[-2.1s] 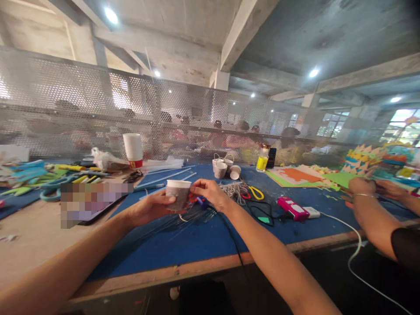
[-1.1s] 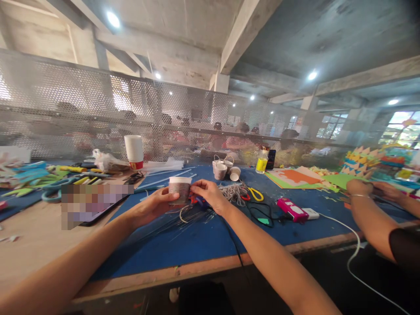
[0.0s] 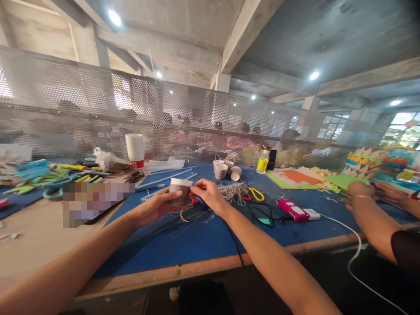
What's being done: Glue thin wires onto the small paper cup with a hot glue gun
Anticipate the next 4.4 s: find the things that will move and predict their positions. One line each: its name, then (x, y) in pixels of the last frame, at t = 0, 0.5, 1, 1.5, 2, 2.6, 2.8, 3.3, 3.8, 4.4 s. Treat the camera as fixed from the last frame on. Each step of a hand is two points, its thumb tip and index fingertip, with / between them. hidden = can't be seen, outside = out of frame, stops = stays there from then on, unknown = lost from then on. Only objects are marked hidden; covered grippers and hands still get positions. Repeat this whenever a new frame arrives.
small paper cup wrapped in grey cord: (180, 192) (181, 192) (178, 190) (175, 187) stops
blue hot glue gun: (201, 202) (201, 202) (201, 202) (201, 202) (199, 199) (196, 196) (199, 195) (199, 184) (204, 170) (205, 169)
thin grey cord: (190, 191) (190, 191) (188, 192) (183, 192) (179, 195) (176, 205) (176, 205) (173, 205) stops
left hand: (183, 192)/(190, 190) (182, 192)/(191, 191) (180, 190)/(190, 188) (178, 186)/(185, 185) (179, 187)/(186, 188) (180, 190)/(182, 186) (180, 190)/(183, 186) (176, 190)/(183, 184) stops
right hand: (189, 188)/(193, 189) (189, 187)/(193, 189) (186, 189)/(192, 189) (184, 194)/(185, 190) (180, 203)/(176, 194) (195, 194)/(201, 194) (196, 201)/(203, 197) (201, 190)/(204, 189) (206, 180)/(209, 173) (201, 176)/(199, 175)

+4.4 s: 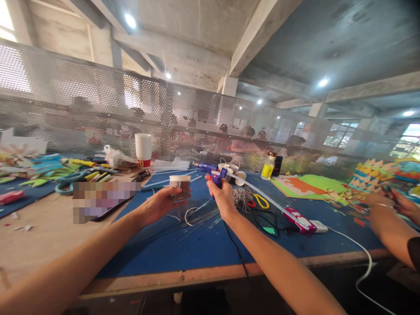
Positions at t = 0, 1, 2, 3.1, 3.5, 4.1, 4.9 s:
blue hot glue gun: (213, 173) (205, 194) stops
right hand: (208, 180)/(206, 179) (198, 199)/(200, 201) (196, 201)/(202, 204) (196, 200)/(205, 203) (197, 200)/(205, 203) stops

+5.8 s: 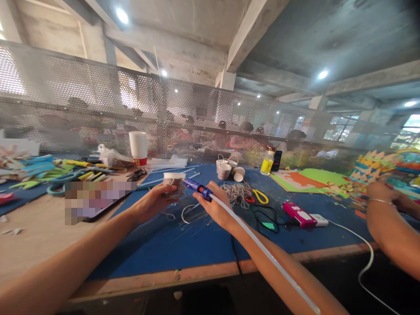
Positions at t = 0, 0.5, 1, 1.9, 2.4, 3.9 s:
blue hot glue gun: (200, 190) (201, 189) (202, 189) (211, 180) (198, 187) (194, 203)
thin grey cord: (169, 214) (168, 213) (168, 213) (166, 212) (168, 214) (184, 193)
left hand: (176, 187)/(182, 182) (175, 187)/(182, 182) (174, 187)/(182, 182) (172, 185)/(180, 180) (175, 188)/(183, 185) (184, 189)/(188, 185)
right hand: (195, 194)/(203, 198) (196, 193)/(204, 198) (196, 193)/(204, 198) (204, 186)/(206, 187) (196, 192)/(199, 199) (186, 195)/(188, 196)

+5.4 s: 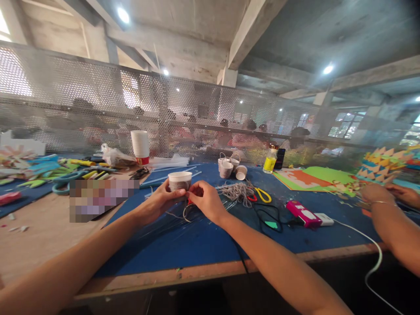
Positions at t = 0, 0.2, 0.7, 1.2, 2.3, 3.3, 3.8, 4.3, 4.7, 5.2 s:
thin grey cord: (187, 193) (187, 192) (189, 186) (185, 189) (189, 187) (193, 184) stops
right hand: (185, 193)/(191, 193) (189, 191)/(193, 191) (191, 188)/(197, 188) (185, 194)/(187, 192) (189, 188)/(192, 190) (195, 180)/(196, 183) stops

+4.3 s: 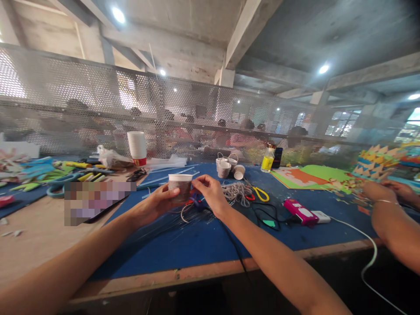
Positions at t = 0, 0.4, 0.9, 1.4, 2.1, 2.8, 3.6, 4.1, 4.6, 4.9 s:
thin grey cord: (192, 184) (192, 185) (192, 184) (192, 184) (194, 183) (191, 186) (190, 186) (191, 185) (181, 188) (178, 185)
right hand: (192, 181)/(195, 184) (192, 181)/(195, 184) (192, 180)/(195, 184) (192, 180)/(195, 184) (194, 179)/(196, 184) (192, 183)/(193, 187) (189, 182)/(194, 187) (192, 181)/(193, 185) (182, 195)/(181, 193) (181, 200)/(179, 194)

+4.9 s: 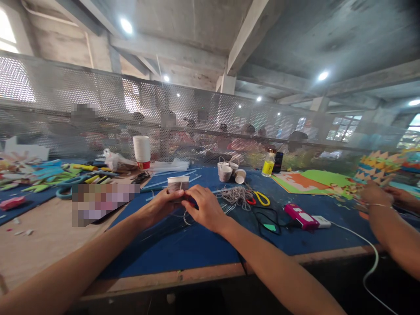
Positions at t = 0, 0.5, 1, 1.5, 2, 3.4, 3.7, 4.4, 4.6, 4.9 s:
blue hot glue gun: (192, 201) (196, 199) (200, 192) (205, 174) (208, 175) (193, 189) stops
thin grey cord: (181, 188) (179, 202) (178, 203) (176, 205) (173, 206) hidden hidden hidden hidden hidden
left hand: (185, 191)/(191, 192) (183, 190)/(185, 187) (182, 191)/(185, 186) (181, 190)/(185, 184) (179, 188)/(183, 184) stops
right hand: (184, 203)/(182, 197) (195, 202)/(202, 200) (199, 198)/(203, 196) (203, 185)/(207, 180) (201, 180)/(201, 181) (188, 196)/(195, 200) stops

